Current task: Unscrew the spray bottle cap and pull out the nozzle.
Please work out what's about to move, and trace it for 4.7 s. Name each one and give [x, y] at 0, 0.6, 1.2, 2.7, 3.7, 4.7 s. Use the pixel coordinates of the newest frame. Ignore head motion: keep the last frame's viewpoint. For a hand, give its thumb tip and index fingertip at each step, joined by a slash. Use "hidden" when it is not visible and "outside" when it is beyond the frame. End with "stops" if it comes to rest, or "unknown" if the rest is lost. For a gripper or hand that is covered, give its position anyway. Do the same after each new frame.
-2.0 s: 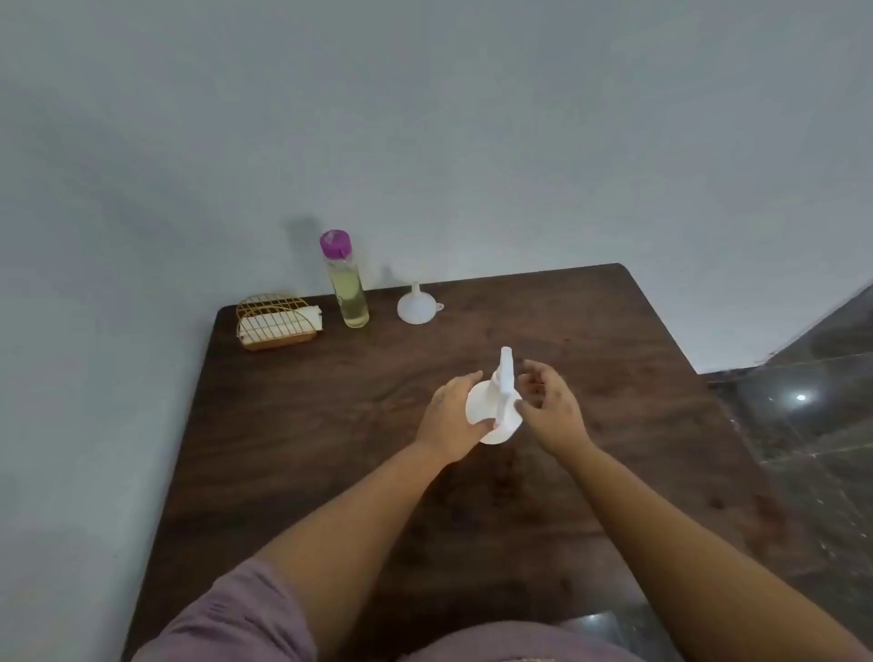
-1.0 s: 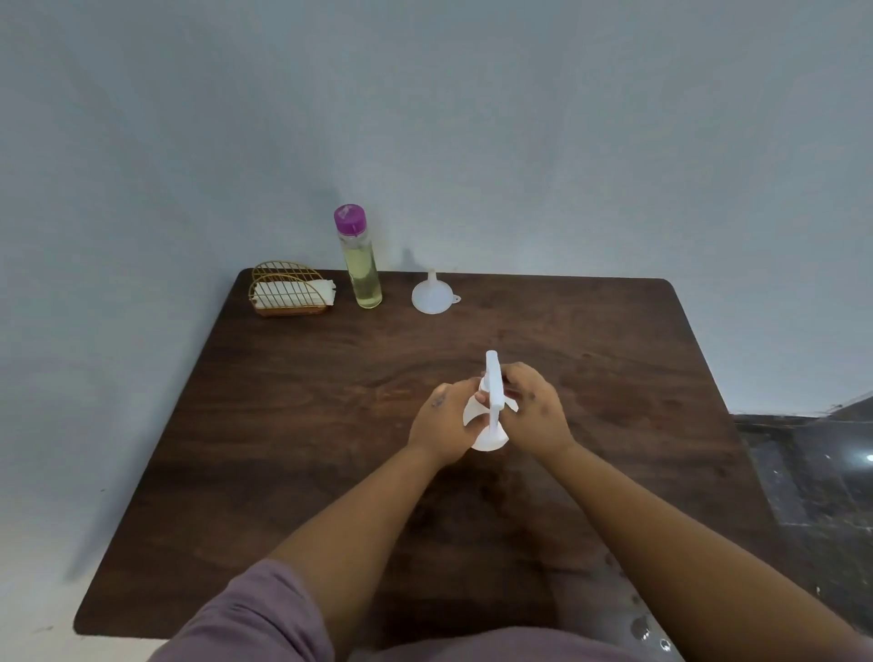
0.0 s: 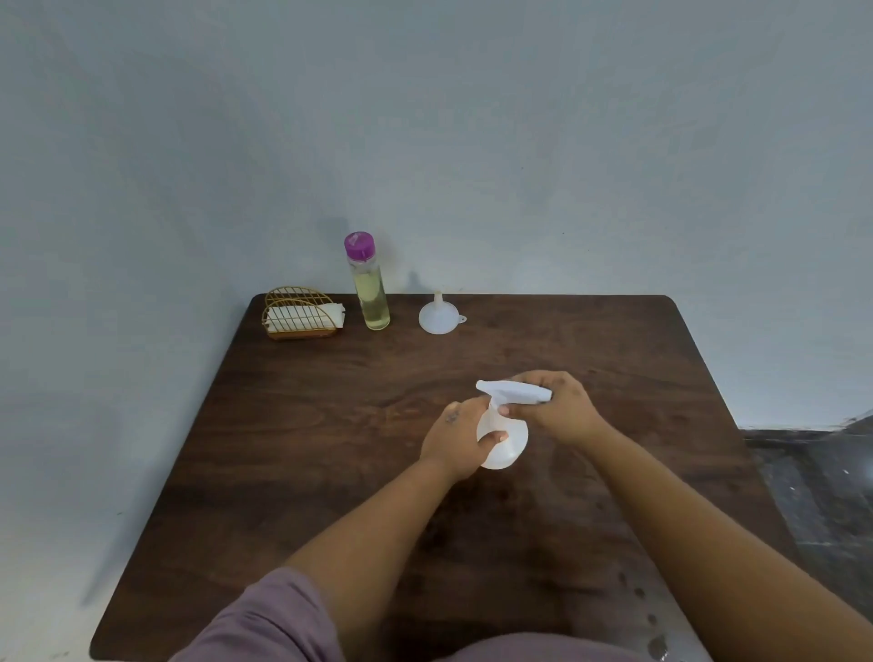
white spray nozzle with tube: [511, 393] [509, 397] [507, 391] [504, 391] [522, 364] [550, 300]
left hand: [500, 427]/[487, 399] [498, 428]/[486, 403] [495, 429]/[485, 409] [497, 436]/[487, 418] [501, 435]/[485, 405] [506, 438]/[491, 403]
right hand: [500, 408]/[499, 389] [516, 430]/[550, 419] [492, 418]/[496, 410] [496, 416]/[507, 404] [493, 387]/[506, 394] [513, 330]/[522, 338]

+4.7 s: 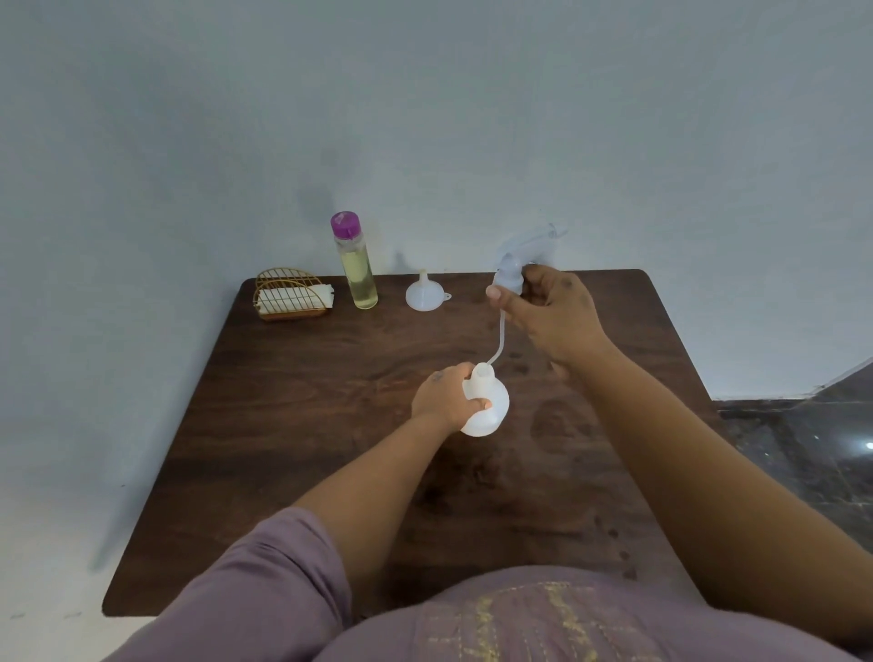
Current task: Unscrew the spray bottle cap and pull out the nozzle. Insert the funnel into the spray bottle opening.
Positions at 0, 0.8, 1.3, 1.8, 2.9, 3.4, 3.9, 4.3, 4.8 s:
white spray nozzle with tube: [518, 255] [526, 237] [567, 209] [656, 268] [556, 478] stops
left hand: [489, 398]/[474, 368] [489, 398]/[474, 371] [487, 399]/[469, 374] [500, 399]/[463, 351] [550, 407]/[560, 407] [560, 410]/[542, 405] [565, 334]/[547, 304] [421, 300]/[387, 270] [401, 300]/[374, 278]
right hand: [487, 286]/[497, 295] [493, 277]/[509, 279] [531, 246]/[544, 245] [607, 265]/[608, 266] [568, 421]/[564, 447] [557, 472]/[575, 454] [562, 353]/[568, 350] [459, 297]/[466, 287] [421, 280]/[421, 262]

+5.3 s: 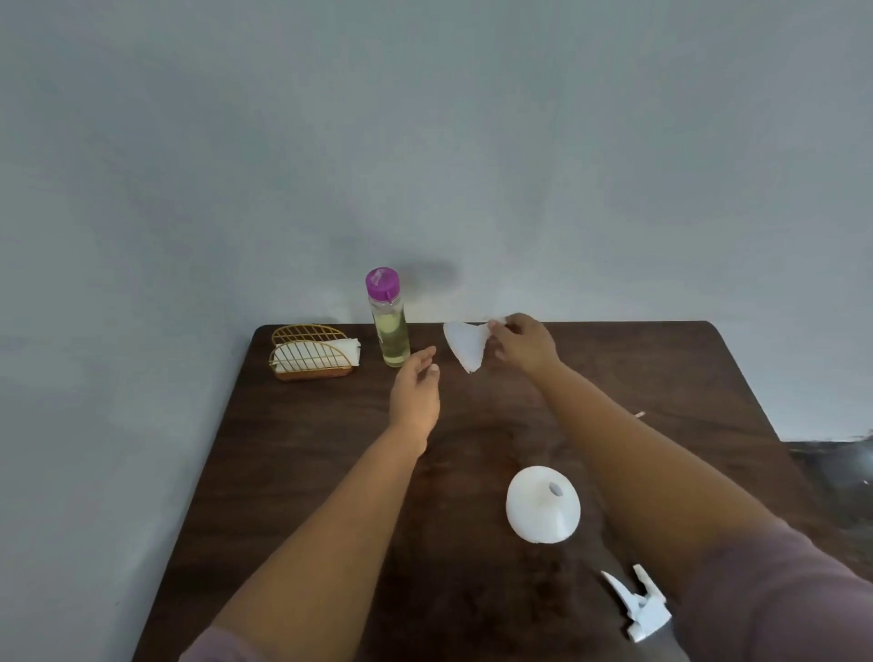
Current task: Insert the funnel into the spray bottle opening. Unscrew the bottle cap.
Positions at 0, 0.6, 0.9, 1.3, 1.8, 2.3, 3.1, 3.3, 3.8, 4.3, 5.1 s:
white plastic funnel: [467, 343] [527, 405] [573, 444] [574, 460] [565, 464] [564, 471] [574, 481] stops
left hand: [434, 366]/[433, 345] [506, 404]/[503, 379] [541, 437]/[541, 406] [541, 434]/[540, 435] [541, 446]/[535, 442] [545, 472]/[534, 434] [546, 459]/[537, 445] [537, 466]/[535, 451] [540, 461]/[533, 454] [485, 434]/[471, 417] [395, 325]/[362, 286]
right hand: [492, 321]/[494, 329] [587, 382]/[552, 407] [649, 413]/[582, 437] [603, 448]/[591, 442] [598, 448]/[585, 446] [596, 453]/[586, 450] [600, 463]/[601, 447] [613, 466]/[604, 452] [606, 463]/[604, 454] [555, 435]/[563, 402] [367, 296]/[392, 252]

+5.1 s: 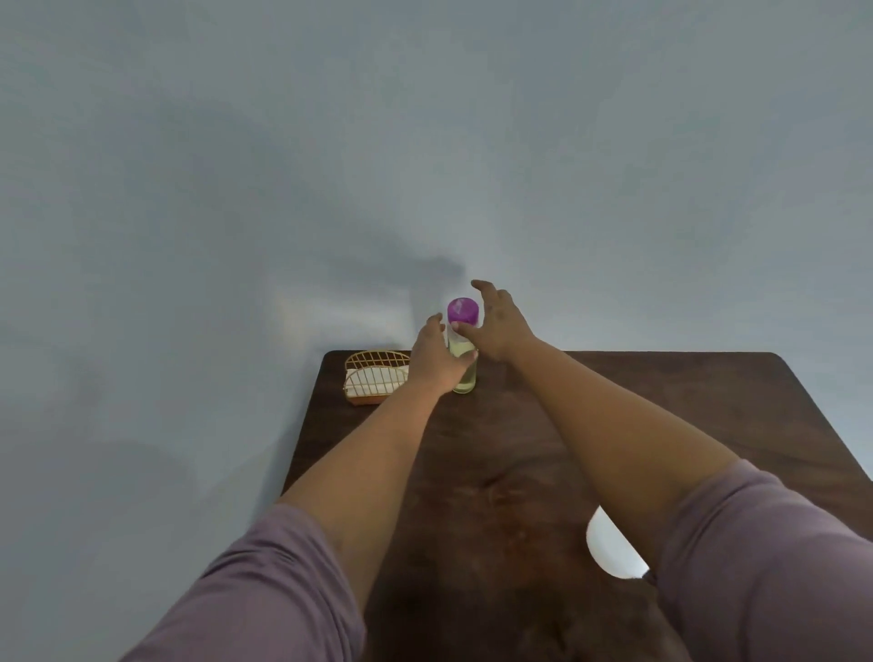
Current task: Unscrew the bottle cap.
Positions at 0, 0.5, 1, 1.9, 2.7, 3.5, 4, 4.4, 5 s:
clear bottle of yellow liquid: [464, 355] [470, 368] [511, 543] [520, 578] stops
purple bottle cap: [462, 311] [472, 323] [513, 484] [518, 529] [524, 550] [523, 554] [521, 549] [522, 548] [523, 556]
left hand: [477, 352]/[442, 315] [482, 358]/[468, 334] [524, 531]/[510, 498] [543, 587]/[530, 531] [540, 584]/[525, 528] [541, 585]/[522, 519] stops
right hand: [453, 325]/[474, 284] [460, 338]/[467, 308] [501, 510]/[499, 461] [501, 534]/[522, 522] [507, 562]/[487, 519] [533, 565]/[490, 541] [531, 573]/[498, 501] [529, 566]/[501, 520] [514, 579]/[492, 517]

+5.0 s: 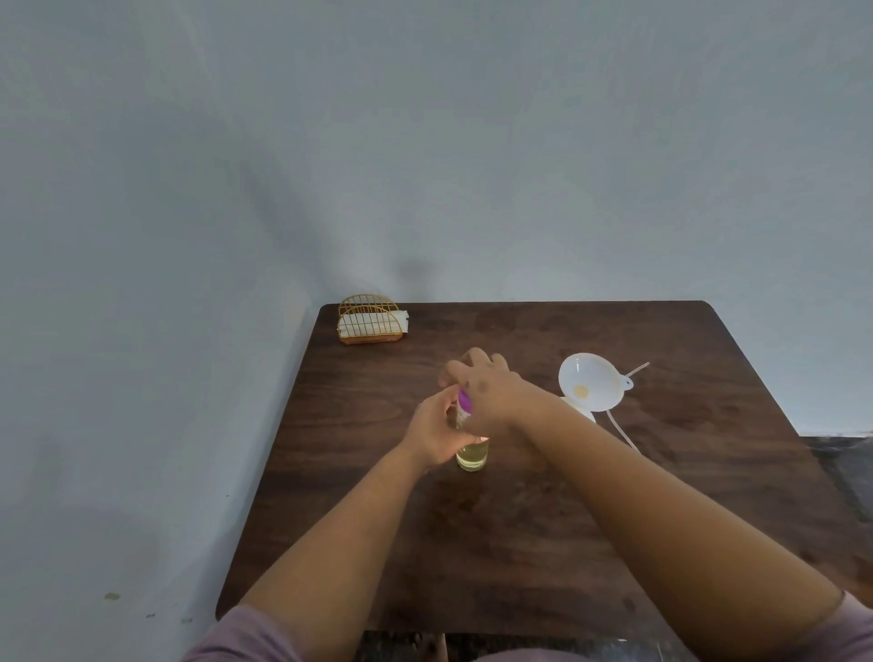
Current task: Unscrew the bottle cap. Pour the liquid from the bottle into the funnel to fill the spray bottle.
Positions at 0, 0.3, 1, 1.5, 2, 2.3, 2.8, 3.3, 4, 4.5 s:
clear bottle of yellow liquid: [472, 438] [472, 438] [473, 432] [476, 429] [481, 438] [482, 440] [522, 438] [640, 458] [684, 413] [689, 390]
purple bottle cap: [467, 400] [465, 400] [485, 382] [604, 420] [618, 512] [622, 521] stops
left hand: [484, 436]/[476, 395] [484, 437]/[477, 399] [486, 439]/[475, 397] [492, 438]/[474, 394] [496, 445]/[480, 406] [497, 446]/[480, 406] [542, 438]/[521, 392] [668, 457]/[636, 408] [570, 376]/[551, 380] [564, 380]/[562, 368]
right hand: [460, 418]/[446, 381] [472, 415]/[454, 386] [485, 401]/[471, 372] [599, 426]/[614, 416] [612, 529]/[629, 507] [608, 532]/[633, 505] [557, 480]/[590, 435] [610, 460]/[634, 408] [655, 416]/[664, 384] [646, 396]/[646, 364]

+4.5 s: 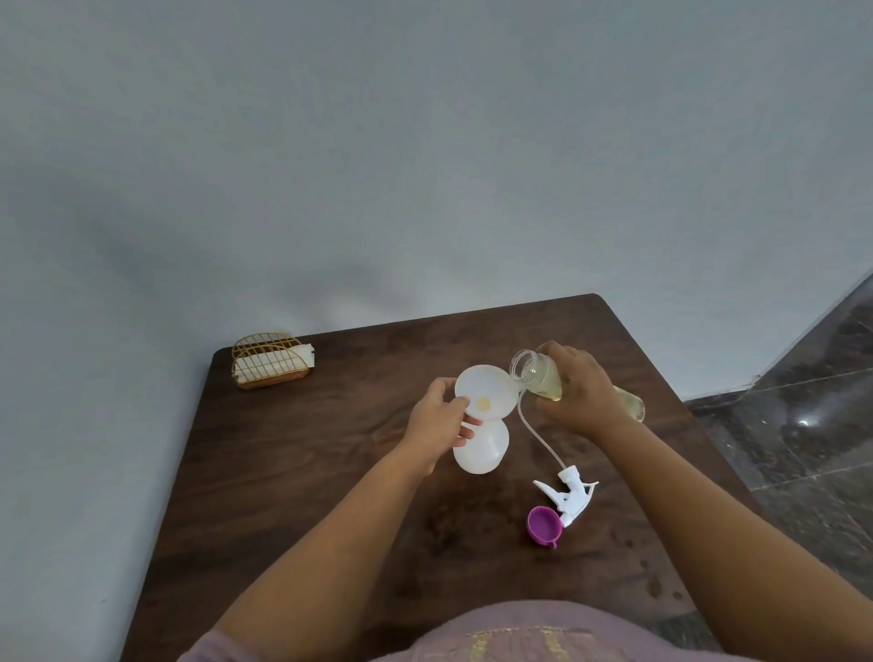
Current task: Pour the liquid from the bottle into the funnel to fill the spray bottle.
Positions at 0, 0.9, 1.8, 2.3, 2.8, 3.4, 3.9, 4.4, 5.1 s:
clear bottle of yellow liquid: [576, 386] [567, 369] stops
right hand: [539, 399]/[536, 367] [528, 391]/[519, 355] stops

